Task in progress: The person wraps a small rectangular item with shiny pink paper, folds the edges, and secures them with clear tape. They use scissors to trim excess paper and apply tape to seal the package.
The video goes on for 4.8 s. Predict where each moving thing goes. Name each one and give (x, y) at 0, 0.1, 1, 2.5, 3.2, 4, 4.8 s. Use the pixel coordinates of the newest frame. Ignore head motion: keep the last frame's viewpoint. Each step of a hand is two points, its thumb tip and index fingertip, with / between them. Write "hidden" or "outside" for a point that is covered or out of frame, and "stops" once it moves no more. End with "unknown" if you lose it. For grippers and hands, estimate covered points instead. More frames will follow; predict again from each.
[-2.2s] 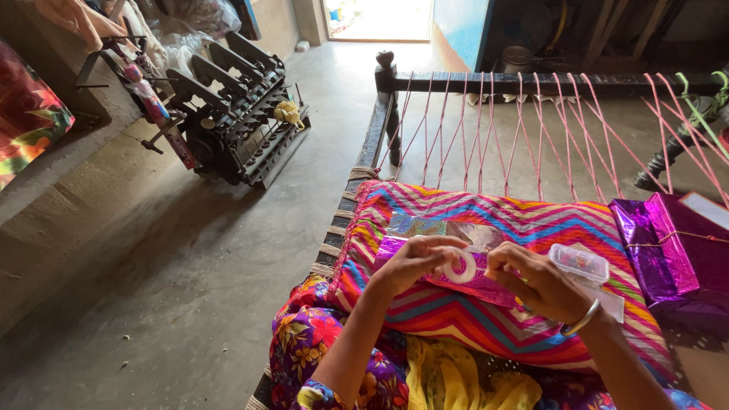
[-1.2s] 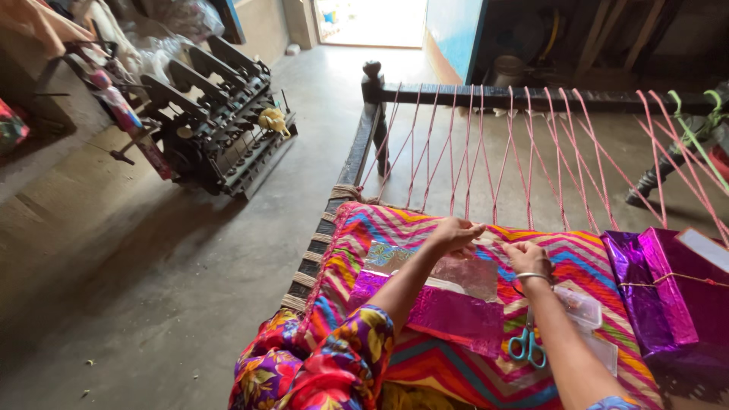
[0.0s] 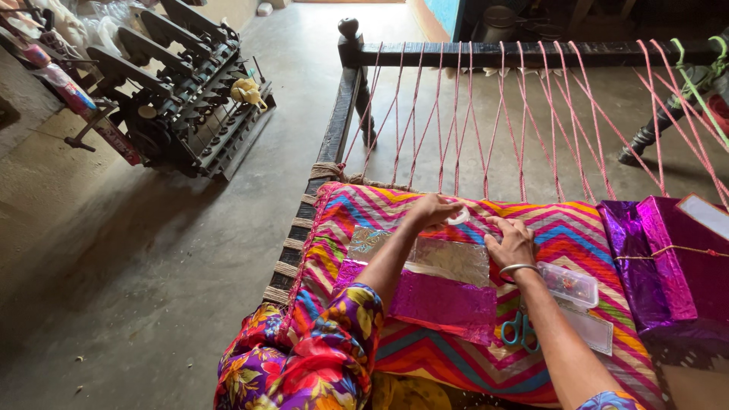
roll of clear tape: (457, 215) (454, 214) (436, 212) stops
shiny pink wrapping paper sheet: (424, 285) (424, 285) (418, 283) (419, 290) (405, 288) (429, 285) (408, 290)
left hand: (462, 206)/(453, 217) (456, 205)/(449, 216) (400, 241)/(397, 233) (369, 267)/(380, 263) (372, 263)/(380, 257) (422, 285)/(414, 266) (376, 253)/(389, 242)
right hand: (486, 237)/(490, 218) (487, 236)/(490, 218) (466, 252)/(465, 245) (487, 284)/(484, 277) (418, 283)/(420, 259) (420, 245)/(425, 239) (424, 270)/(419, 268)

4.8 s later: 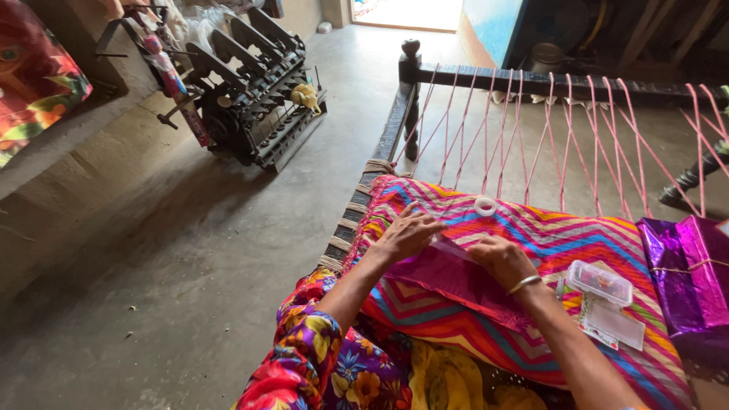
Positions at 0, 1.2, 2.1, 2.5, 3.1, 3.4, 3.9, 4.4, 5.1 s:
shiny pink wrapping paper sheet: (453, 273) (450, 270) (463, 284) (464, 284) (471, 285) (474, 284) (472, 285) (462, 284) (458, 277)
left hand: (431, 233)/(445, 224) (404, 234)/(413, 222) (457, 312)/(464, 259) (461, 311)/(465, 257) (459, 311)/(465, 259) (459, 311)/(466, 259) (457, 311)/(465, 260) (460, 313)/(465, 267) (451, 304)/(440, 256)
right hand: (474, 252)/(470, 250) (484, 277)/(471, 264) (483, 280)/(468, 264) (479, 278)/(474, 268) (548, 289)/(531, 262) (534, 285)/(532, 275) (551, 286)/(551, 278) (466, 286)/(469, 265) (462, 304)/(473, 269)

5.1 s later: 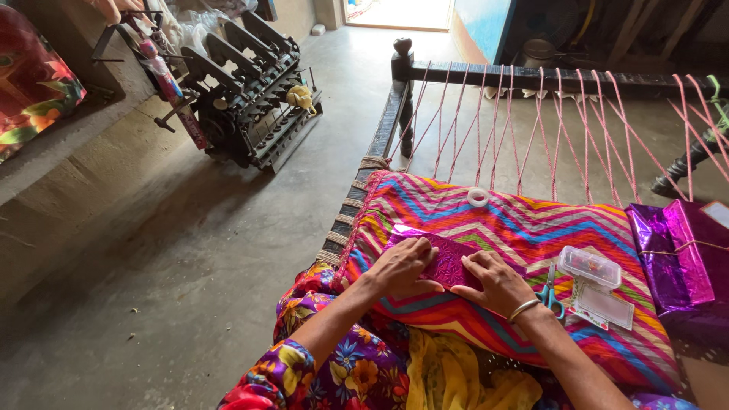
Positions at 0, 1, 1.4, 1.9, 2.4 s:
left hand: (443, 291)/(432, 246) (444, 241)/(432, 230) (464, 197)/(485, 197) (453, 205)/(481, 203) (458, 205)/(482, 205)
right hand: (454, 291)/(464, 257) (452, 292)/(461, 258) (453, 289)/(461, 259) (455, 289)/(462, 258) (508, 205)/(507, 191)

